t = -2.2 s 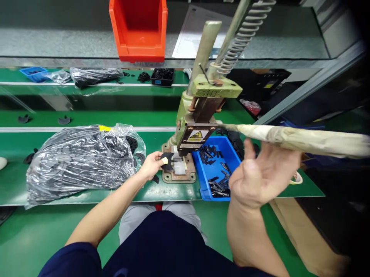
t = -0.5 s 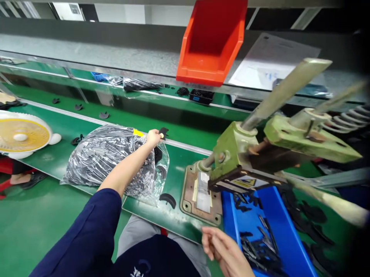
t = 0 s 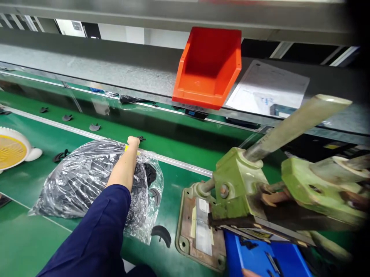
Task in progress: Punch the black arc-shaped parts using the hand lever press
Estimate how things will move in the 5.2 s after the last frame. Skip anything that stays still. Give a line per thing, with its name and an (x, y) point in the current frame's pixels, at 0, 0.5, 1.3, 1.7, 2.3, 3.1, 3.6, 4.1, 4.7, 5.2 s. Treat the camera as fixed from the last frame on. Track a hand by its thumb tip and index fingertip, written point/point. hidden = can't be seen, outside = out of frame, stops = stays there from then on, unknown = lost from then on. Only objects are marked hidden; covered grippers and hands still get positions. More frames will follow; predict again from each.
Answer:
small black plastic strip: hidden hidden hidden hidden (246, 274) outside outside outside (201, 229) (206, 217)
left hand: (140, 134)/(136, 135) (161, 177)/(165, 174) (174, 230)/(178, 228) (179, 239)/(184, 238) (200, 265)/(206, 257) outside outside outside (197, 228)/(197, 229) (201, 222)/(201, 221)

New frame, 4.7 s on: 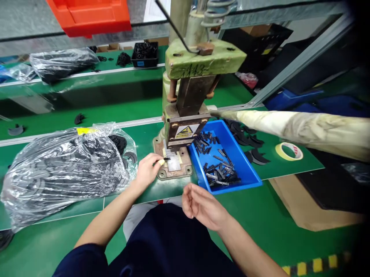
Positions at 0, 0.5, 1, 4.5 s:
tape-wrapped press lever: (301, 129) (301, 129) (299, 139) (227, 165)
small black plastic strip: (166, 159) (171, 151) (172, 152) hidden
left hand: (163, 160)/(164, 161) (167, 156)/(169, 155) (168, 159)/(171, 155) unknown
right hand: (189, 189)/(186, 193) (224, 191)/(213, 191) unknown

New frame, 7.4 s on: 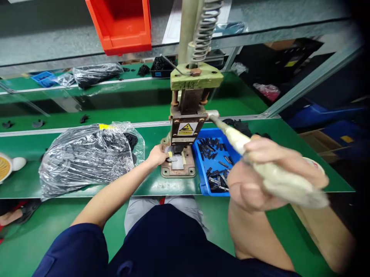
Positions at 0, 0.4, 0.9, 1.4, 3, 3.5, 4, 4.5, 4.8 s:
tape-wrapped press lever: (260, 158) (269, 126) stops
black arc-shaped assembly: (84, 119) (84, 119) (84, 119) (84, 119) (84, 119) (84, 119) (85, 123) (81, 124) (76, 117)
black arc-shaped part: (175, 151) (161, 159) (162, 173) (168, 163) (114, 118) (123, 122) hidden hidden hidden
left hand: (172, 156)/(168, 153) (165, 159)/(160, 157) (164, 173)/(159, 173) (161, 168)/(162, 162) (27, 173)/(30, 173) (45, 171)/(46, 171) stops
right hand: (247, 182)/(291, 162) (192, 165)/(194, 156) (168, 171)/(167, 169) (171, 165)/(171, 165) (115, 115)/(119, 115) (121, 117)/(125, 115) (75, 124)/(77, 121) (67, 123)/(70, 124) (59, 118)/(64, 119)

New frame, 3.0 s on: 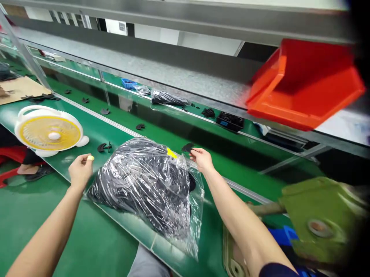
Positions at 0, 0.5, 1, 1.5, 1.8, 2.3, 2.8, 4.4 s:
black arc-shaped assembly: (140, 126) (140, 126) (142, 128) (142, 128) (147, 124) (152, 125) (137, 128) (168, 139)
black arc-shaped part: (188, 148) (182, 149) hidden hidden hidden hidden hidden (219, 166)
left hand: (92, 157)/(92, 156) (99, 158)/(98, 157) (99, 159)/(98, 157) (99, 159)/(99, 158) (99, 159)/(99, 158) (99, 159)/(99, 159) (100, 159)/(100, 159) (171, 238)/(169, 226)
right hand: (193, 147)/(192, 147) (185, 145)/(187, 145) (140, 127)/(141, 125) (138, 125)/(138, 127) (142, 121)/(143, 123) (147, 123)/(145, 125) (134, 125)/(135, 124) outside

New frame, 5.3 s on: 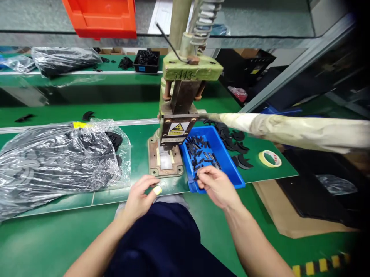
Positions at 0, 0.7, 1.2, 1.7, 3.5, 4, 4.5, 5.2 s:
tape-wrapped press lever: (295, 129) (295, 129) (295, 129) (295, 129) hidden (211, 156) (211, 158) (212, 159)
small black plastic strip: (194, 180) (164, 184) (163, 186) (161, 173) hidden hidden hidden hidden
left hand: (159, 188)/(161, 183) (159, 186)/(159, 182) (157, 188)/(159, 184) (155, 171)/(157, 172) (110, 156)/(106, 151) (114, 137)/(112, 137) (130, 153)/(129, 149) (120, 153)/(116, 149)
right hand: (199, 172)/(199, 173) (163, 186)/(164, 182) (162, 188)/(163, 186) (167, 182)/(167, 178) unknown

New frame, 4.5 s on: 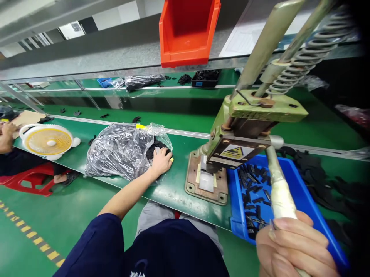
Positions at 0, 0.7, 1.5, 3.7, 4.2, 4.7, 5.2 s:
tape-wrapped press lever: (282, 202) (293, 209) (295, 206) hidden outside (340, 216) (281, 205)
black arc-shaped part: hidden (163, 152) (179, 164) (198, 171) stops
left hand: (171, 159)/(171, 154) (164, 156)/(162, 151) (184, 169)/(178, 169) (201, 169)/(197, 168) (204, 170)/(200, 166) (199, 162)/(194, 162) (163, 169)/(164, 167)

